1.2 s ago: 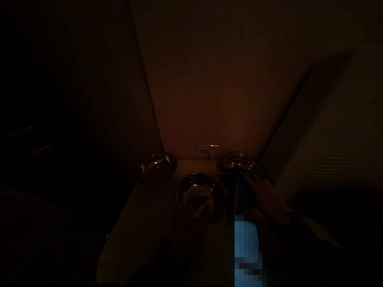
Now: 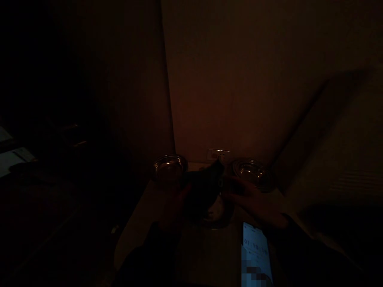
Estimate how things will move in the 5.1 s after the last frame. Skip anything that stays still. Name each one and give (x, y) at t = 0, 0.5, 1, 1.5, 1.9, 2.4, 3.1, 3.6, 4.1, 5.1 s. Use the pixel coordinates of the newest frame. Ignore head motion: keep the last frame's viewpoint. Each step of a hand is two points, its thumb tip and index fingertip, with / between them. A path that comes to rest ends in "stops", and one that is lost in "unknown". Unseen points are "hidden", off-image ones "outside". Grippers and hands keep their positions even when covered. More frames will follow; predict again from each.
dark green cloth: (205, 187) (209, 194) (216, 194) (220, 194) (215, 197) (206, 200) (209, 198) (196, 211) (191, 212) (203, 220)
left hand: (195, 182)/(196, 177) (191, 173)/(187, 166) (205, 190)/(207, 191) (200, 176)/(210, 181) (184, 184)/(188, 190) (188, 189)/(193, 189) stops
right hand: (222, 190)/(218, 180) (226, 183)/(229, 160) (228, 177)/(229, 167) (232, 177)/(225, 175) (217, 190)/(207, 180) (202, 202)/(197, 193) (206, 197)/(202, 190) (191, 214)/(183, 205) (195, 215)/(188, 207) (201, 226)/(193, 215)

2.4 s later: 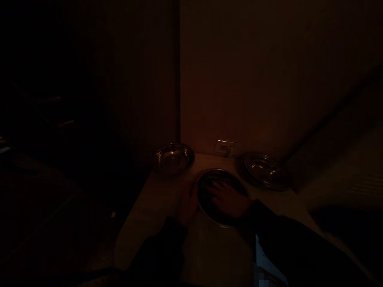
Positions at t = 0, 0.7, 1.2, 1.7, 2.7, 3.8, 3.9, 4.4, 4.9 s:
dark green cloth: (215, 196) (217, 193) (207, 209) (201, 210) (213, 218) (204, 212) (213, 219) (217, 220) (214, 221)
right hand: (211, 198)/(204, 188) (215, 192)/(209, 184) (202, 212)/(192, 201) (205, 214)/(196, 203) (212, 226)/(202, 213) (209, 218)/(202, 207) (214, 225)/(207, 214) (216, 228)/(210, 218) (212, 229)/(207, 220)

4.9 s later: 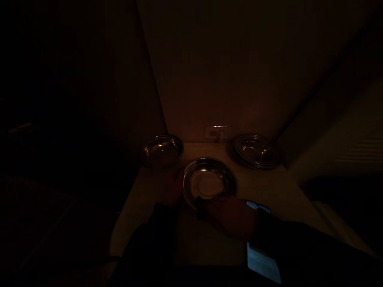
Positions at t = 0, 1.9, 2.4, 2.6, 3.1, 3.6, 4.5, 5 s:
round steel plate: (209, 186) (210, 185) (210, 183) (211, 178) (213, 178) (213, 180) (207, 185) (209, 186)
dark green cloth: (205, 208) (195, 204) (196, 204) (202, 202) (213, 199) (213, 201) (198, 207) (208, 209)
left hand: (184, 169)/(188, 169) (183, 178)/(185, 171) (185, 173)/(187, 169) (187, 167)/(190, 162) (190, 165)/(192, 160) (189, 163)/(192, 162) (183, 176)/(184, 169) (184, 173)/(186, 167)

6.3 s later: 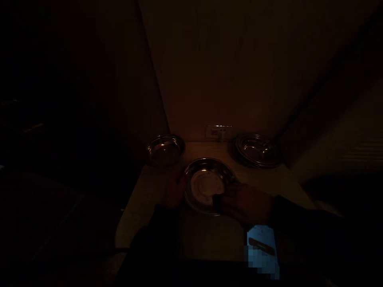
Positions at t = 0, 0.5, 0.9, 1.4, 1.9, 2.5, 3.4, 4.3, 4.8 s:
dark green cloth: (221, 203) (199, 207) (205, 207) (213, 205) (212, 208) (210, 209) (223, 169) (228, 186) (219, 204)
left hand: (187, 172)/(188, 166) (182, 175)/(185, 171) (182, 176)/(182, 170) (184, 172)/(186, 166) (187, 170)/(188, 164) (183, 177)/(184, 171) (183, 176)/(184, 172) (179, 178)/(185, 176) (178, 178)/(185, 176)
right hand: (219, 211)/(221, 208) (198, 212)/(201, 206) (204, 213)/(206, 207) (211, 216)/(209, 208) (209, 219)/(209, 209) (210, 218)/(210, 209) (219, 163)/(223, 162) (232, 196)/(221, 184) (224, 209)/(213, 196)

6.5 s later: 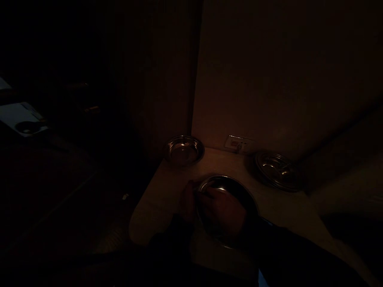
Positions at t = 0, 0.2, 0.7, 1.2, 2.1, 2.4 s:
round steel plate: (226, 210) (227, 212) (227, 210) (227, 208) (225, 203) (223, 201)
dark green cloth: (203, 201) (203, 199) (203, 189) (215, 180) (224, 193) (207, 204)
right hand: (202, 203)/(193, 193) (201, 201)/(192, 191) (206, 187)/(202, 182) (211, 175)/(211, 176) (226, 188)/(216, 184) (210, 201)/(200, 201)

